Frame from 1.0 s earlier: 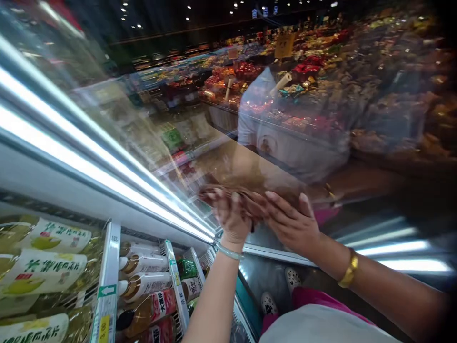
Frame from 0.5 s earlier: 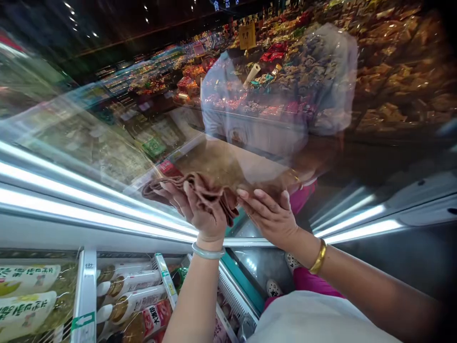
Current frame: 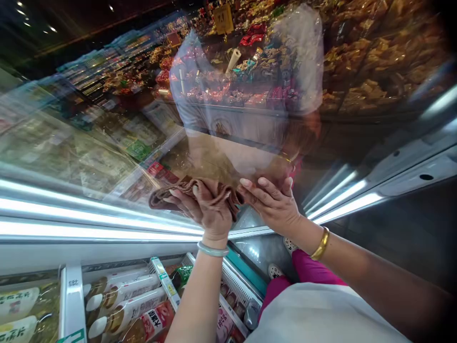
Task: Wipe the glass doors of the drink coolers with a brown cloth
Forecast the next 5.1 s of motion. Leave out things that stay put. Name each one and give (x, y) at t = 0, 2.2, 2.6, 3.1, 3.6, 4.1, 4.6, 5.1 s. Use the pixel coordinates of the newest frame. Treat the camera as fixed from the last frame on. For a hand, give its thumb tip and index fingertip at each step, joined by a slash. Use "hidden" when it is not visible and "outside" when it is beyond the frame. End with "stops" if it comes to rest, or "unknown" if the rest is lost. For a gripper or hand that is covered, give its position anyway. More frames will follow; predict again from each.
brown cloth: (200, 194) (339, 190) (321, 194) (316, 202) (297, 206) (272, 210) (243, 215) (229, 216)
glass cooler door with silver frame: (228, 124) (268, 163) (281, 199) (268, 206) (272, 202) (267, 202) (265, 207) (268, 201)
left hand: (229, 200)/(209, 187) (330, 199)/(346, 187) (329, 197)/(346, 192) (321, 200)/(337, 197) (296, 205)/(305, 202) (276, 210)/(281, 206) (251, 212)/(246, 210) (235, 212)/(228, 216)
right hand: (255, 198)/(238, 193) (329, 183)/(339, 177) (352, 190)/(370, 189) (340, 196)/(352, 198) (305, 202)/(317, 201) (281, 209)/(284, 209) (261, 215)/(260, 216) (263, 209)/(266, 212)

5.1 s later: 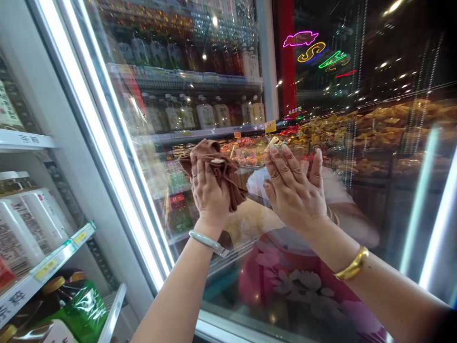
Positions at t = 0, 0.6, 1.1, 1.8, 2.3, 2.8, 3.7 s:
brown cloth: (214, 170) (248, 187) (219, 182) (216, 178) (195, 174) (194, 177) (173, 184)
glass cooler door with silver frame: (271, 143) (277, 151) (266, 155) (269, 151) (269, 147) (245, 159) (226, 167)
left hand: (225, 180)/(213, 157) (254, 194)/(256, 169) (225, 190)/(224, 168) (220, 185)/(215, 163) (202, 185)/(198, 164) (200, 184)/(193, 163) (178, 192)/(172, 174)
right hand: (266, 184)/(265, 157) (266, 185)/(259, 159) (267, 184)/(259, 159) (237, 186)/(227, 160) (236, 186)/(226, 160) (228, 185)/(216, 160) (214, 190)/(202, 166)

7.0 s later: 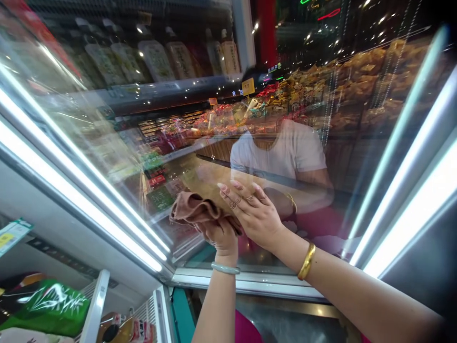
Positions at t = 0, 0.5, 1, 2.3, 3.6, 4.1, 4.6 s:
brown cloth: (202, 212) (232, 210) (281, 207) (274, 224) (381, 121) outside hidden
glass cooler door with silver frame: (236, 105) (251, 105) (262, 106) (251, 119) outside outside hidden
left hand: (224, 217)/(210, 202) (251, 219)/(238, 205) (277, 217)/(259, 194) (288, 239)/(283, 222) (408, 144)/(437, 114) unknown
right hand: (240, 210)/(221, 196) (271, 212)/(256, 200) (317, 216)/(300, 202) (334, 229)/(344, 212) outside outside unknown

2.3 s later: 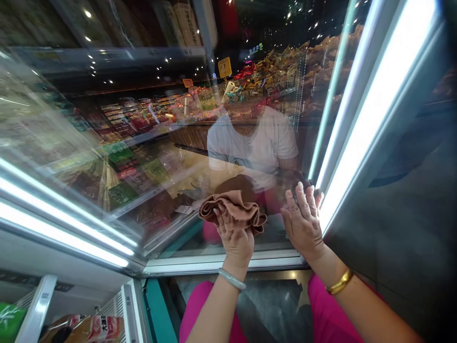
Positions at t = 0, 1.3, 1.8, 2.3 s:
brown cloth: (233, 210) (311, 104) outside hidden
glass cooler door with silver frame: (200, 100) outside outside hidden
left hand: (247, 222)/(238, 208) (331, 127)/(350, 96) unknown
right hand: (282, 210)/(287, 193) (377, 104)/(406, 22) unknown

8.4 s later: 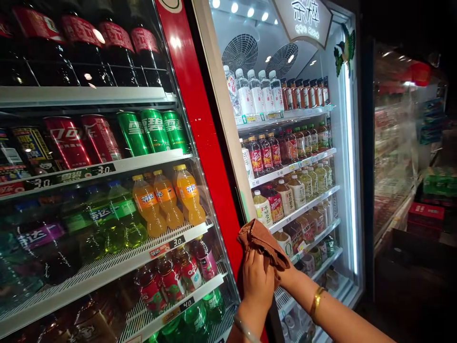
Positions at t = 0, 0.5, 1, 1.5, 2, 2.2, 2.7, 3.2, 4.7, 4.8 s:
brown cloth: (263, 243) (258, 212) (253, 207) (265, 171) (266, 146) (264, 151) (282, 139) (277, 122) (276, 105) (283, 102)
glass cooler door with silver frame: (293, 181) (290, 164) stops
left hand: (262, 263)/(265, 248) (261, 223)/(255, 208) (261, 218)/(255, 206) (274, 183)/(274, 164) (274, 163)/(273, 141) (272, 165)/(271, 145) (289, 150)/(274, 128) (267, 116)/(255, 100) (260, 124)/(259, 103) (263, 123)/(258, 104)

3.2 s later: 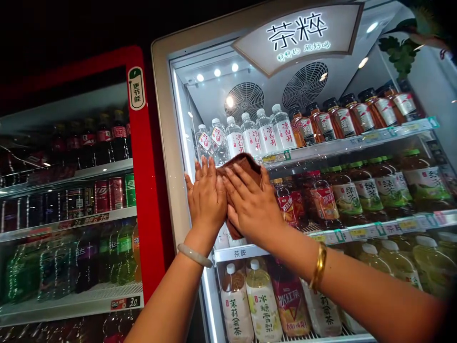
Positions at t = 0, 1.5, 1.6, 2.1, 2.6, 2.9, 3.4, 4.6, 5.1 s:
brown cloth: (241, 181) (235, 159) (246, 155) (266, 164) (285, 171) (303, 156) (298, 166) (321, 185) hidden
left hand: (217, 177)/(209, 158) (218, 183)/(212, 160) (220, 182)/(213, 160) (226, 183)/(227, 160) (244, 173)/(240, 146) (251, 171)/(242, 147) (251, 172)/(247, 148) unknown
right hand: (224, 201)/(219, 176) (229, 181)/(220, 163) (235, 177)/(229, 157) (249, 188)/(241, 164) (262, 183)/(255, 167) (279, 178)/(276, 153) (273, 183)/(266, 158) (322, 164)/(319, 170) unknown

